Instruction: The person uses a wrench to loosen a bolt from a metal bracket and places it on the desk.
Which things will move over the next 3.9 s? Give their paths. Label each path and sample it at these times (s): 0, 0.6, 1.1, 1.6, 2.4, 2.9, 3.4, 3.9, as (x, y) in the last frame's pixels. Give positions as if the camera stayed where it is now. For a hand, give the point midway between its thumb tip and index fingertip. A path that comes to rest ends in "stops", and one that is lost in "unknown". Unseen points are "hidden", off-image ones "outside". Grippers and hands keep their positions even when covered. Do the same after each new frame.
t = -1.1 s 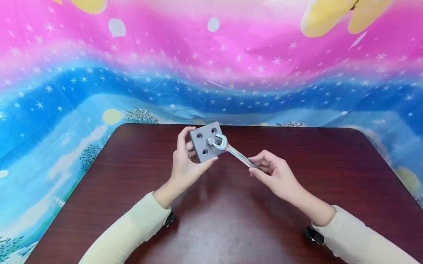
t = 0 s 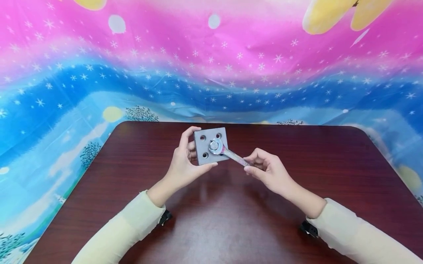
silver combination wrench: (242, 161) (252, 165) (254, 166) (260, 161) (255, 155) (246, 156) (247, 158) (255, 158)
gray square metal bracket with holes: (211, 146) (217, 163) (221, 178) (223, 178) (217, 140) (213, 136) (217, 143) (222, 162)
silver hex bolt: (214, 145) (219, 165) (224, 180) (226, 179) (220, 139) (217, 135) (220, 143) (225, 162)
left hand: (211, 147) (216, 164) (222, 178) (224, 177) (217, 141) (213, 138) (216, 145) (222, 161)
right hand: (247, 166) (255, 169) (258, 169) (263, 164) (260, 159) (250, 161) (251, 161) (257, 160)

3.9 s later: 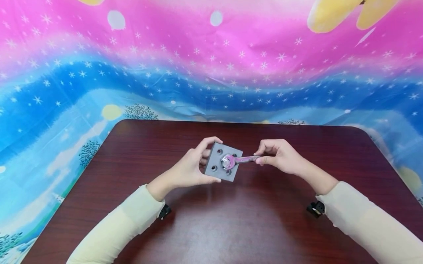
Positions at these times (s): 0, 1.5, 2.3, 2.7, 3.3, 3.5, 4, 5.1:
silver combination wrench: (256, 158) (261, 152) (244, 154) (246, 154) (252, 156) (254, 157) stops
gray square metal bracket with holes: (223, 162) (219, 141) (216, 133) (217, 137) (219, 149) (220, 156) (224, 170) (222, 177)
silver hex bolt: (226, 163) (223, 140) (219, 133) (220, 136) (221, 150) (223, 156) (227, 171) (226, 177)
left hand: (223, 162) (219, 142) (216, 135) (217, 138) (218, 149) (219, 155) (225, 169) (223, 175)
right hand: (258, 160) (265, 155) (247, 157) (249, 157) (254, 157) (255, 159) stops

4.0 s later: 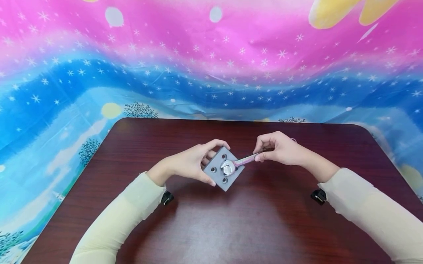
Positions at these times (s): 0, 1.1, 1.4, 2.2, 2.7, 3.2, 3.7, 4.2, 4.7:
silver combination wrench: (256, 156) (256, 157) (263, 149) (264, 150) (262, 151) (262, 151) (262, 153) (269, 153) (269, 153)
gray square metal bracket with holes: (224, 169) (222, 176) (216, 169) (215, 160) (219, 157) (219, 159) (218, 155) (224, 158) (229, 163)
silver hex bolt: (227, 169) (226, 176) (219, 170) (218, 161) (223, 158) (224, 159) (222, 155) (228, 158) (228, 162)
left hand: (225, 167) (223, 174) (218, 167) (217, 159) (222, 156) (223, 157) (219, 154) (228, 157) (234, 162)
right hand: (258, 159) (256, 159) (265, 153) (265, 152) (263, 152) (263, 153) (260, 152) (249, 162) (239, 167)

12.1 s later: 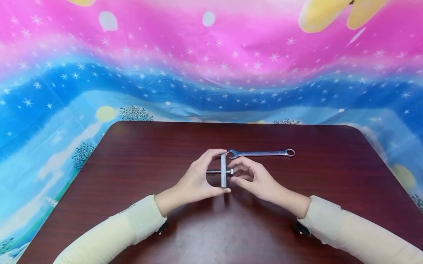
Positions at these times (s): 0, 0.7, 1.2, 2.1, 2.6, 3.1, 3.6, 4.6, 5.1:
gray square metal bracket with holes: (224, 171) (224, 173) (225, 173) (227, 175) (226, 168) (226, 164) stops
silver hex bolt: (220, 172) (220, 174) (222, 174) (223, 174) (224, 169) (224, 165) stops
left hand: (231, 171) (231, 174) (232, 174) (234, 175) (233, 169) (233, 165) stops
right hand: (232, 174) (231, 174) (233, 175) (235, 175) (235, 167) (235, 164) stops

